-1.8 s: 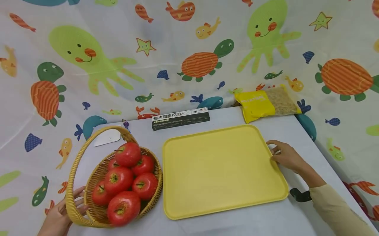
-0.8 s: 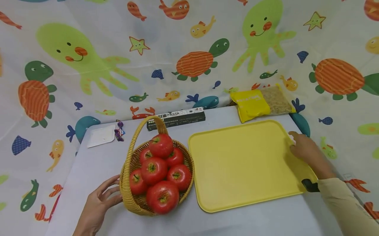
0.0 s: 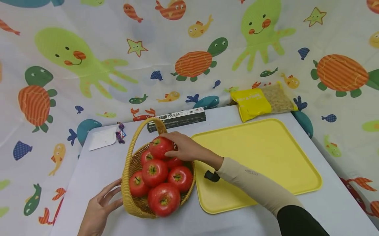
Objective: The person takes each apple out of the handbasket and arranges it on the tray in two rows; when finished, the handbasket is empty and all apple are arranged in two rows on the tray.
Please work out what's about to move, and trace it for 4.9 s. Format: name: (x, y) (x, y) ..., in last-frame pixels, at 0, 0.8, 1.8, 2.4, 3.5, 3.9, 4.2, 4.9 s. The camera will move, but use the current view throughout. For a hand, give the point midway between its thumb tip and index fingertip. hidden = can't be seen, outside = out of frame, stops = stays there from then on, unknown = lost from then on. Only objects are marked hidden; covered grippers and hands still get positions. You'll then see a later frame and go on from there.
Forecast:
red apple: (161, 147) (162, 148) (199, 128) (197, 139) stops
red apple: (155, 172) (155, 172) (155, 172) (155, 172) (155, 172) (155, 169) (155, 168) (161, 160)
right hand: (159, 145) (157, 147) (193, 130) (194, 140) (155, 166) (149, 170) (148, 170) (154, 161)

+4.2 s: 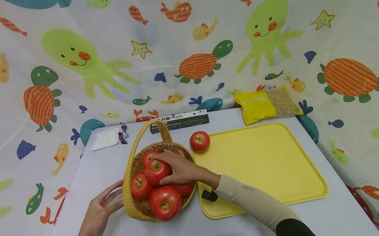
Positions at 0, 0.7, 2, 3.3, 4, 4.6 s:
red apple: (158, 172) (164, 164) (226, 135) stops
red apple: (165, 203) (165, 203) (165, 203) (165, 203) (166, 204) (179, 168)
right hand: (150, 172) (156, 163) (222, 134) (185, 167) (161, 206) (174, 169)

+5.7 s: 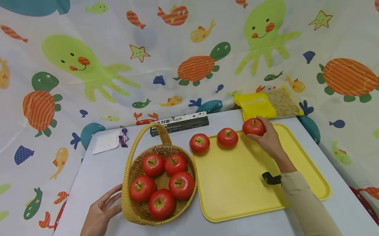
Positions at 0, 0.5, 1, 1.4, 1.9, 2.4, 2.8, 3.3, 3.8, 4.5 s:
red apple: (181, 185) (181, 185) (181, 185) (181, 185) (181, 185) (180, 186) (180, 184) (185, 166) (196, 155) (259, 122)
right hand: (251, 125) (249, 130) (250, 130) (237, 128) (175, 180) (175, 188) (174, 184) (180, 167) (193, 153) (255, 120)

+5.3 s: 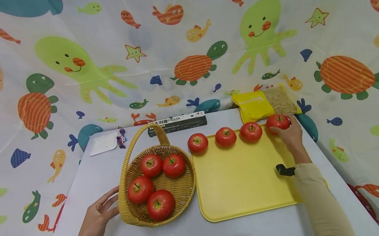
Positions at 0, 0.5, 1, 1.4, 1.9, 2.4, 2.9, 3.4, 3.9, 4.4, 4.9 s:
red apple: (174, 166) (174, 166) (174, 166) (174, 166) (174, 166) (171, 169) (171, 168) (185, 152) (207, 151) (208, 166) (206, 168)
right hand: (277, 120) (277, 122) (258, 112) (183, 143) (165, 168) (166, 169) (166, 169) (180, 152) (201, 152) (203, 167) (200, 170)

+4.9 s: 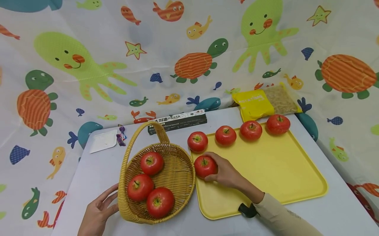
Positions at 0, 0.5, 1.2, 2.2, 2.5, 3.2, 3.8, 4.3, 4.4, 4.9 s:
red apple: (160, 202) (160, 202) (160, 202) (160, 204) (160, 202) (161, 180) (163, 176) (198, 147) (211, 143) (236, 157)
right hand: (200, 168) (200, 168) (160, 183) (154, 206) (154, 203) (153, 182) (154, 177) (192, 148) (205, 144) (231, 155)

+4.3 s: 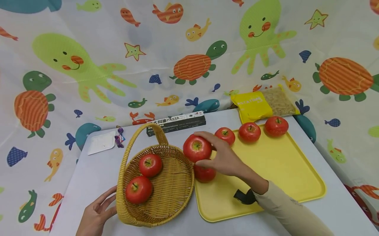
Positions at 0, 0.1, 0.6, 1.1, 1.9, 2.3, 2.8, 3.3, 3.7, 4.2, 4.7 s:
red apple: (197, 148) (210, 145) (235, 158) (232, 162) stops
right hand: (191, 149) (204, 146) (230, 157) (226, 161) (226, 162) (227, 149) (150, 168) (130, 194) (132, 198) (133, 197) (133, 189)

